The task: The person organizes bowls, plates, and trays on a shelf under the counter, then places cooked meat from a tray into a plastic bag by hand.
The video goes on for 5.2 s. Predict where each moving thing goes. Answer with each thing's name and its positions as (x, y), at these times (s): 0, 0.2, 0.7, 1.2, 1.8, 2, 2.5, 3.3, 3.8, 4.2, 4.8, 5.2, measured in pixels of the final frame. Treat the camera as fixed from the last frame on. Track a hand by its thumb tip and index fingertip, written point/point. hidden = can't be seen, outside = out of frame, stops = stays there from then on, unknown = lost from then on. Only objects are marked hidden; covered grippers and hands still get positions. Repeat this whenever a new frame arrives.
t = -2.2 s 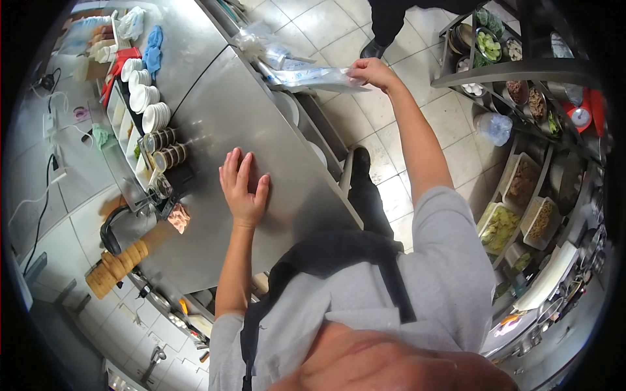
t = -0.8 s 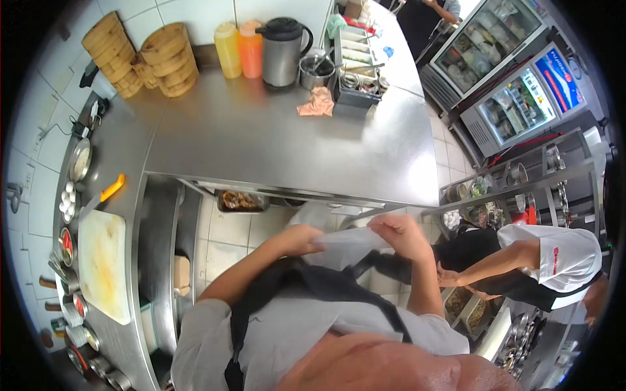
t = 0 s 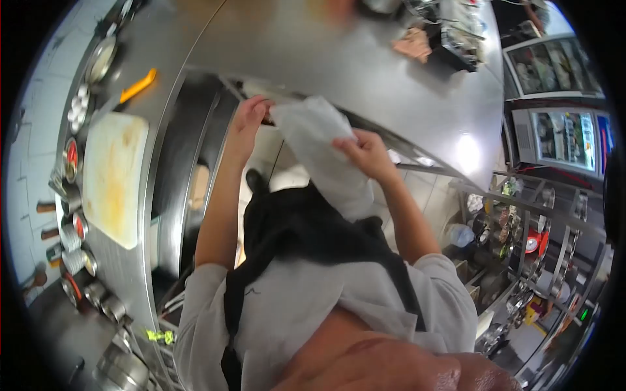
clear plastic bag: (325, 152) (291, 155) (285, 199) (284, 204) (279, 140) (271, 137) (259, 141) (248, 142) (250, 143) (243, 125) (245, 132) (240, 132)
small plastic packet of dark food: hidden hidden hidden hidden hidden (304, 111) (305, 110) (333, 101) (325, 105) stops
left hand: (262, 106)/(267, 100) (254, 129)/(260, 122) (238, 209)/(234, 207) (241, 216)/(238, 232) (257, 134)/(256, 135) (252, 129)/(251, 130) (240, 133)/(237, 133) (235, 136)/(231, 137) (246, 138)/(246, 135) (220, 139)/(216, 141) (227, 128)/(227, 125) (217, 136)/(218, 132)
right hand: (336, 141)/(337, 147) (299, 139)/(304, 145) (290, 212)/(289, 207) (284, 218)/(290, 222) (285, 119)/(295, 110) (293, 114)/(303, 104) (311, 106)/(316, 103) (344, 94)/(348, 91) (240, 129)/(239, 129) (272, 106)/(268, 106) (261, 121)/(261, 115) (266, 120)/(269, 114)

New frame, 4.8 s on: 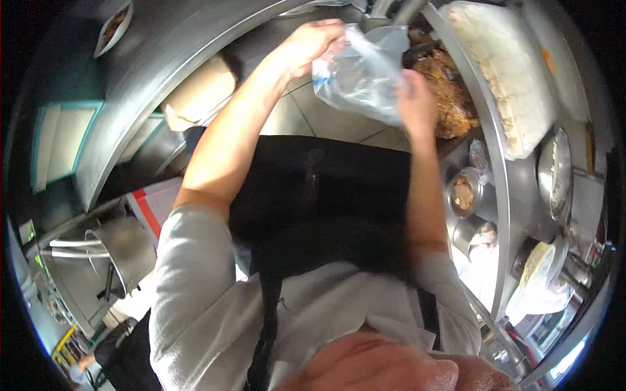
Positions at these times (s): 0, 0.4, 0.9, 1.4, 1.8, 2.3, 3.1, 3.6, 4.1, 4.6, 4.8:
clear plastic bag: (362, 73) (352, 67) (327, 56) (324, 94) (355, 89) (363, 99) (363, 97) (359, 97) (358, 94) stops
wrapped piece of cooked meat: hidden hidden (424, 109) (426, 93) (397, 94) (365, 96) hidden hidden hidden hidden hidden
wrapped piece of cooked meat: hidden hidden hidden hidden (444, 132) (435, 127) (366, 102) (365, 104) (365, 103) hidden hidden
wrapped piece of cooked meat: hidden hidden hidden hidden hidden hidden (464, 136) (460, 128) (453, 111) (352, 89) (355, 90)
left hand: (344, 32)/(346, 30) (310, 26)/(315, 26) (322, 16)/(325, 32) (323, 68)/(322, 73) (370, 90)/(360, 88) (343, 64)/(336, 70) (354, 65)/(359, 73) (351, 76)/(348, 80) (355, 65)/(350, 70) (355, 66)/(342, 71) (358, 63)/(348, 68)
right hand: (403, 86)/(409, 76) (406, 93)/(408, 89) (407, 127)/(413, 116) (420, 102)/(431, 90) (348, 75)/(338, 71) (432, 126)/(442, 113) (356, 105)/(362, 94) (446, 128)/(466, 122) (453, 110)/(462, 105) (420, 145)/(431, 132) (428, 137)/(437, 130)

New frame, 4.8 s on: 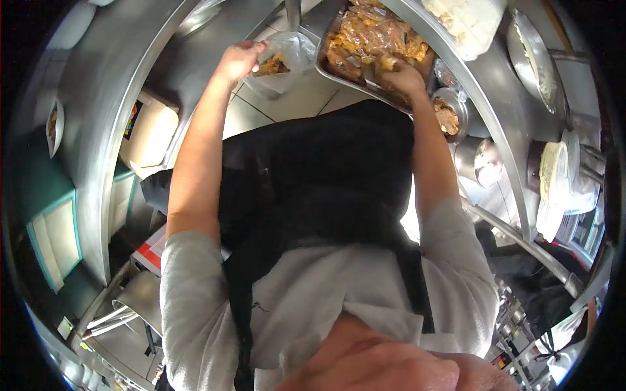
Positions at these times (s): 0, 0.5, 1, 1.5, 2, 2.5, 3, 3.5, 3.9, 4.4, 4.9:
clear plastic bag: (281, 65) (277, 61) (287, 79) (287, 78) (289, 78) (290, 78) (290, 80) (289, 83) (290, 82) (281, 71) (284, 79)
wrapped piece of cooked meat: (383, 72) (278, 62) (280, 72) (278, 72) hidden hidden hidden hidden hidden hidden hidden
wrapped piece of cooked meat: (342, 63) (342, 63) (339, 54) (341, 46) (279, 72) hidden hidden hidden hidden hidden hidden
wrapped piece of cooked meat: hidden hidden hidden hidden (346, 43) (280, 72) (279, 72) hidden hidden hidden hidden
wrapped piece of cooked meat: hidden hidden hidden (388, 37) (388, 37) (387, 35) (348, 42) (282, 75) (280, 68) hidden hidden
wrapped piece of cooked meat: hidden (415, 47) (415, 47) (415, 47) (415, 47) (415, 47) (415, 47) (398, 44) (370, 63) (276, 69) (282, 71)
wrapped piece of cooked meat: hidden hidden hidden hidden hidden hidden hidden (372, 18) (372, 18) (372, 18) (357, 15)
right hand: (383, 76)/(390, 65) (265, 71)/(283, 42) (336, 40)/(340, 36) (332, 48)/(339, 33) (345, 59)/(350, 37) (347, 31)/(369, 14) (350, 44)/(355, 28) (395, 49)/(409, 38) (384, 54)/(381, 51) (335, 92)/(343, 78) (354, 28)/outside

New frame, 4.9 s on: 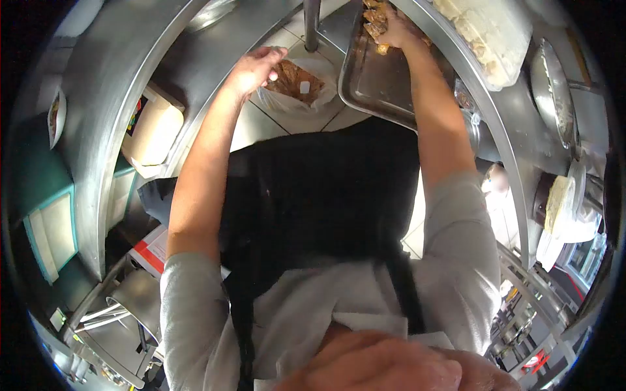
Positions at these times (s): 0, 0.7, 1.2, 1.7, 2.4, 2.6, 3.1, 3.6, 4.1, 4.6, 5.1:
rectangular metal tray: (389, 70) (389, 70) (389, 70) (389, 70) (389, 70) (389, 70) (389, 70) (389, 70) (397, 53) (385, 45) (385, 45)
wrapped piece of cooked meat: (378, 25) (396, 74) (396, 81) (300, 76) (292, 73) (290, 75) (291, 74) (294, 74) hidden hidden hidden
wrapped piece of cooked meat: hidden (416, 38) (416, 38) (416, 38) (416, 38) (408, 33) (390, 60) (329, 31) (294, 80) (308, 82) hidden
left hand: (285, 48)/(281, 52) (280, 42)/(279, 46) (276, 42)/(278, 46) (296, 48)/(292, 62) (274, 38)/(275, 41) (281, 46)/(281, 51) (277, 40)/(278, 44) (276, 31)/(280, 35) (282, 33)/(284, 36) (291, 58)/(282, 59) (298, 50)/(295, 52)
right hand: (373, 39)/(383, 7) (404, 60)/(405, 56) (401, 64)/(402, 62) (301, 50)/(301, 53) (338, 52)/(337, 51) (399, 38)/(408, 23) (396, 72)/(409, 56) (345, 40)/(343, 30) (372, 93)/(373, 86) (350, 94)/(358, 85) (304, 67)/(304, 67)

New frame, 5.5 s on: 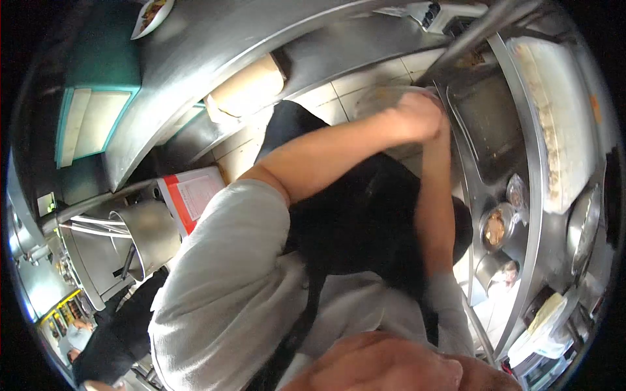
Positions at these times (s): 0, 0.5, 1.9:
clear plastic bag: (381, 103) (387, 105) outside
left hand: (430, 131)/(420, 120) (394, 178)/(394, 175) unknown
right hand: (434, 97)/(422, 91) (390, 128)/(391, 132) outside

